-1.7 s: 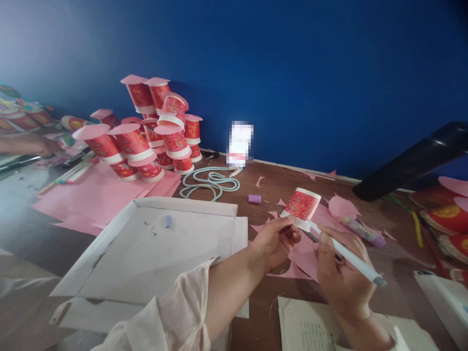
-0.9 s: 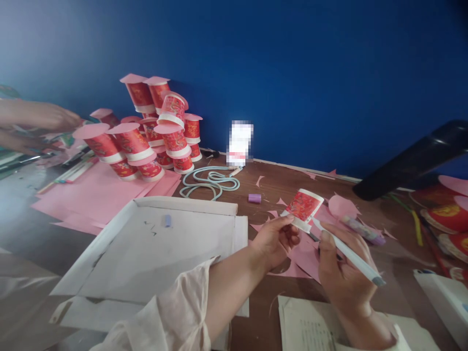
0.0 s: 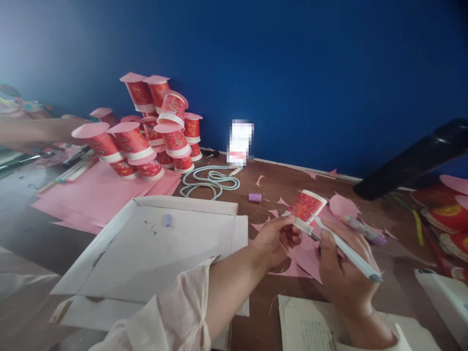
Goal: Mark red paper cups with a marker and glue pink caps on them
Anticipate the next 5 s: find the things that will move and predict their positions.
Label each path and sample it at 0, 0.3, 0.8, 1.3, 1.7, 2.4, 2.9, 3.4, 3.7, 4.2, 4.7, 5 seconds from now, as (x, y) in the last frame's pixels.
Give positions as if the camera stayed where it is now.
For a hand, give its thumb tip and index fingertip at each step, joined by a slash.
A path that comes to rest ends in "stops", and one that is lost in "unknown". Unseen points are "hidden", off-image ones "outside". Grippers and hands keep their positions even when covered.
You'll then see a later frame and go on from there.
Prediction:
red paper cup: (306, 210) (307, 210) (306, 210) (310, 214) (301, 213) (299, 210) (300, 210) (300, 210) (300, 207) (314, 214) (338, 236) (312, 238)
pale blue marker: (348, 251) (351, 252) (349, 243) (351, 247) (352, 251) (348, 254) (349, 259) (347, 258) (360, 258) (375, 247) (366, 246) (331, 244)
left hand: (296, 215)/(292, 219) (295, 216)/(292, 218) (292, 213)/(287, 216) (310, 220)/(307, 221) (302, 218)/(294, 219) (296, 216)/(289, 217) (289, 214)/(286, 214) (290, 213)/(286, 216) (290, 214)/(284, 216) (294, 218)/(292, 218) (302, 220)/(286, 204) (315, 241)/(293, 201)
right hand: (326, 235)/(322, 225) (327, 235)/(322, 225) (333, 226)/(331, 216) unknown

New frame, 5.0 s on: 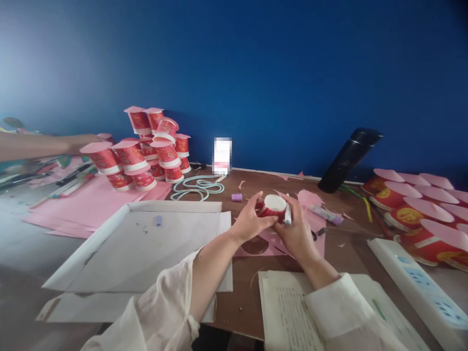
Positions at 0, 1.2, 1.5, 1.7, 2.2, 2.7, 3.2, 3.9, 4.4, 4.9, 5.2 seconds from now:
pale blue marker: (287, 214) (277, 222) (277, 222) (277, 222) hidden hidden hidden hidden hidden hidden hidden
purple glue stick: (327, 214) (323, 213) (314, 207) (305, 201) (288, 220) (286, 220) (287, 221) stops
left hand: (282, 220)/(266, 194) (278, 213)/(255, 186) (267, 204)/(257, 184) (294, 229)/(284, 203) (291, 226)/(288, 215) (283, 223)/(280, 213) stops
right hand: (271, 217)/(280, 196) (319, 213)/(326, 214) unknown

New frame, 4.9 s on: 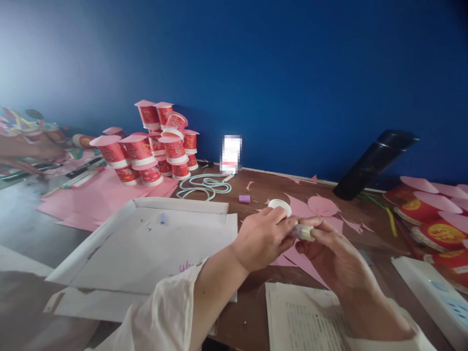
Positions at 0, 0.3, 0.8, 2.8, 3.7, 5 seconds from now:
red paper cup: (279, 208) (279, 208) (279, 208) (279, 221) (277, 227) (278, 227)
purple glue stick: (302, 231) (303, 232) (303, 233) (262, 203) stops
left hand: (297, 234)/(296, 220) (298, 235)/(297, 221) (300, 235)/(296, 221) (278, 205)/(274, 212) (276, 213)/(278, 208) (276, 215)/(277, 209)

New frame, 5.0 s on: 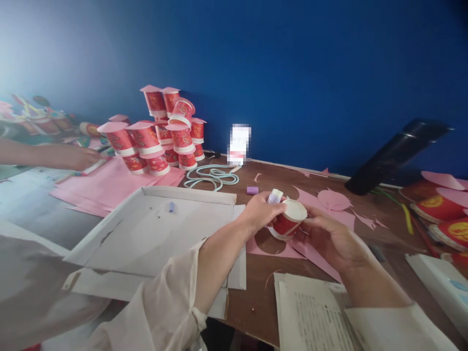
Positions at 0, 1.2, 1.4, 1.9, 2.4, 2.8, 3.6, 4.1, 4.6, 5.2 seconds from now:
purple glue stick: (274, 198) (276, 199) (276, 198) (276, 199) (274, 198) (274, 198) (280, 203) stops
left hand: (286, 207)/(287, 201) (286, 208)/(287, 202) (286, 207)/(287, 201) (286, 207)/(286, 202) (288, 205)/(286, 203) (288, 201)/(287, 206) (290, 213)/(288, 216) (291, 215)/(287, 216) stops
right hand: (302, 217)/(292, 205) (305, 216)/(293, 204) (302, 218)/(292, 204) (301, 217)/(291, 205) (307, 214)/(294, 203) (314, 212)/(305, 205) (315, 222)/(319, 222) (322, 219)/(327, 221) (309, 223)/(311, 230) (310, 225)/(313, 230)

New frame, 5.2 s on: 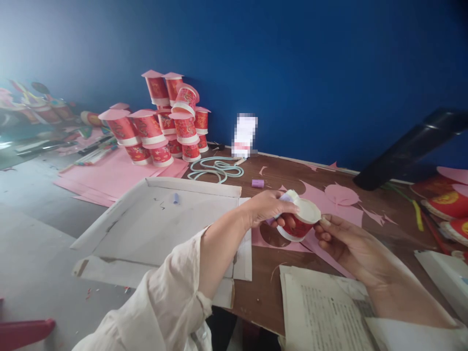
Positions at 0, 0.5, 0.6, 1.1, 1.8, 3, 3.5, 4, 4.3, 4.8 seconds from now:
red paper cup: (300, 220) (301, 221) (301, 221) (300, 220) (300, 220) (298, 221) (298, 223) (298, 224) (299, 226) (301, 231)
purple glue stick: (289, 198) (289, 199) (289, 199) (289, 199) (289, 199) (291, 200) (286, 199) (288, 203) (290, 203) (306, 199)
left hand: (302, 210)/(296, 209) (304, 211)/(297, 209) (305, 211)/(297, 210) (307, 213)/(297, 208) (307, 212)/(296, 207) (309, 214)/(298, 207) (311, 220)/(293, 205) (310, 234)/(303, 209) (307, 234)/(303, 210) (311, 213)/(314, 200)
right hand: (319, 220)/(321, 224) (321, 224)/(323, 230) (319, 224)/(323, 233) (319, 218)/(319, 226) (314, 222)/(314, 230) (319, 227)/(315, 234) (322, 225)/(322, 235) (318, 226)/(327, 239) (320, 228)/(331, 241) (352, 212)/(359, 237)

